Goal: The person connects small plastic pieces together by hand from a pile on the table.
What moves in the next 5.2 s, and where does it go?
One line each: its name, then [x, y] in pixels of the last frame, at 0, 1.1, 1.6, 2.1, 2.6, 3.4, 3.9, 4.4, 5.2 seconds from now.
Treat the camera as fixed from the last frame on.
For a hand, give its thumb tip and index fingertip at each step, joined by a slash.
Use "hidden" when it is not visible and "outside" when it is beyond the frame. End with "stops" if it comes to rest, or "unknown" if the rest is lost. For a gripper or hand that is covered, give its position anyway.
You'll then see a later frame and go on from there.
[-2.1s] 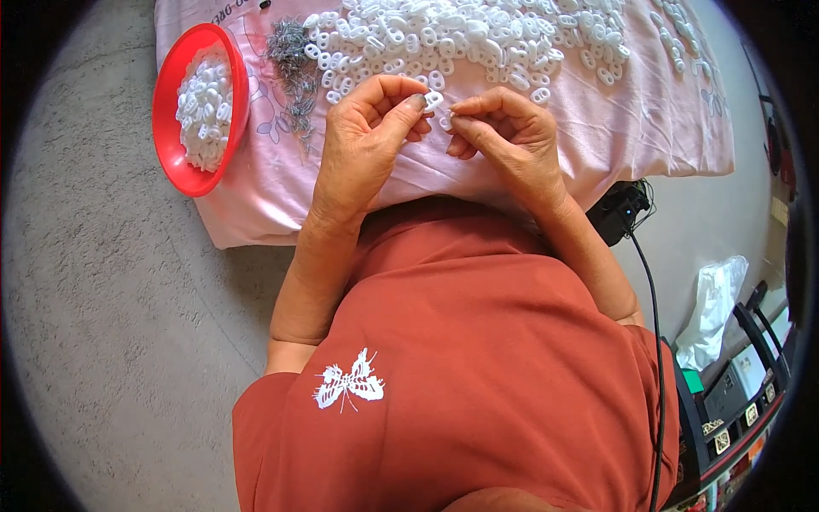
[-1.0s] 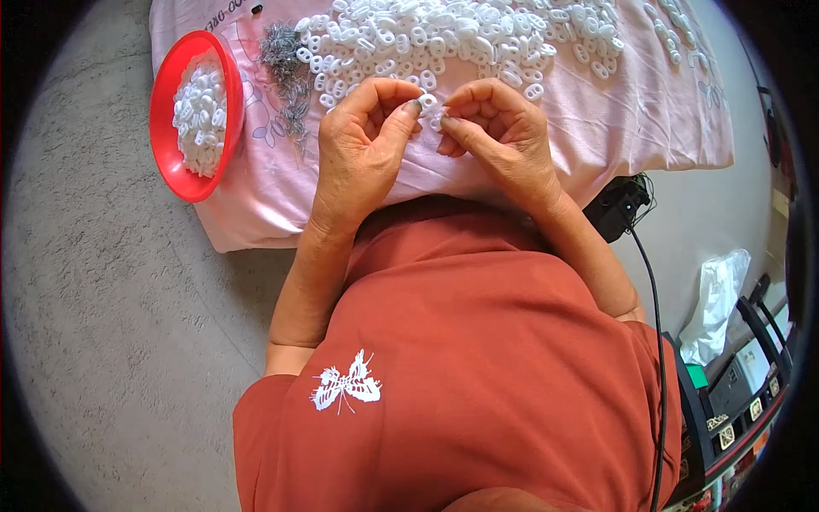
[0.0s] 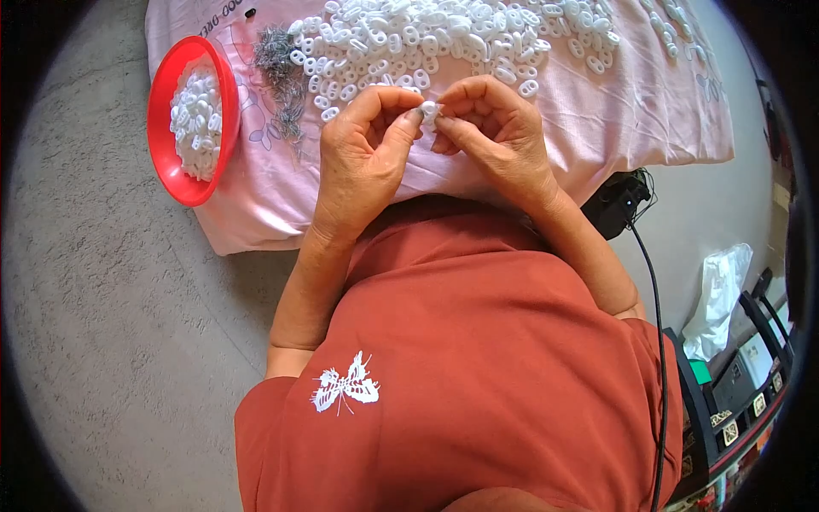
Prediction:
white oval plastic piece: [429, 110] [428, 107] [433, 106] [438, 106] [443, 112] [179, 114] hidden hidden hidden
small white plastic connector: [430, 124] [430, 119] [435, 118] [439, 117] [443, 117] [181, 117] hidden hidden hidden
left hand: [415, 114]/[418, 102] [429, 131]/[418, 101] [430, 126]/[423, 101] [434, 125]/[431, 102] [437, 122]/[435, 105] [184, 120]/[177, 114] [369, 101]/[368, 84] [391, 104]/[378, 87] [425, 99]/[419, 85]
right hand: [443, 122]/[439, 104] [445, 118]/[434, 98] [445, 116]/[431, 95] [451, 115]/[438, 96] [454, 113]/[441, 99] [458, 114]/[443, 90] [467, 106]/[455, 73] [465, 105]/[456, 76] [478, 94]/[479, 53]

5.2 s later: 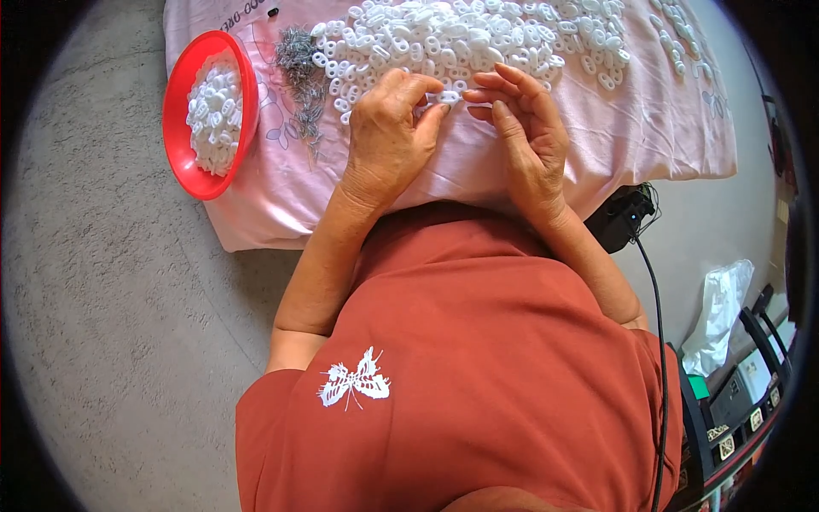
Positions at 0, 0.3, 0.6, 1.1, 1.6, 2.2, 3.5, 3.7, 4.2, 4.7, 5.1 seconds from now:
white oval plastic piece: [449, 97] [452, 107] [429, 117] stops
small white plastic connector: hidden hidden hidden hidden hidden [434, 109] [458, 117] [457, 117] [443, 115] [445, 118] [446, 121]
left hand: [443, 108]/[437, 94] [442, 117]/[436, 107] [376, 83]/[379, 71] [382, 79]/[388, 62] [397, 78]/[394, 69] [424, 112]/[424, 109] [310, 128]/[311, 120] [325, 136]/[327, 127] [321, 135]/[320, 131] [306, 136]/[304, 118] [329, 137]/[330, 131]
right hand: [494, 106]/[497, 66] [490, 109]/[493, 71] [487, 112]/[486, 76] [482, 113]/[477, 85] [479, 118]/[469, 90] [462, 120]/[459, 101] [468, 121]/[465, 117] [466, 121]/[465, 118] [453, 119]/[448, 113] unknown

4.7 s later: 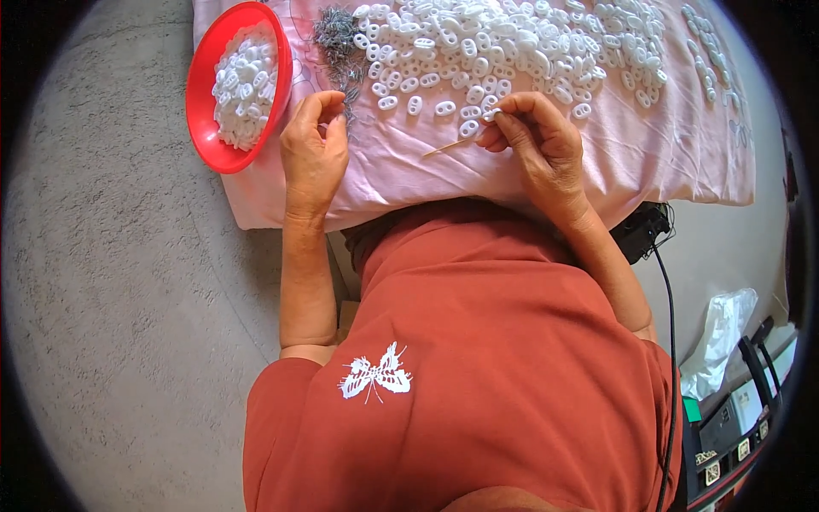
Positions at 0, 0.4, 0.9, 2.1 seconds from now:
left hand: [338, 117]/[338, 98] [363, 120]/[364, 115] [449, 110]/[452, 102] [461, 118]/[472, 113]

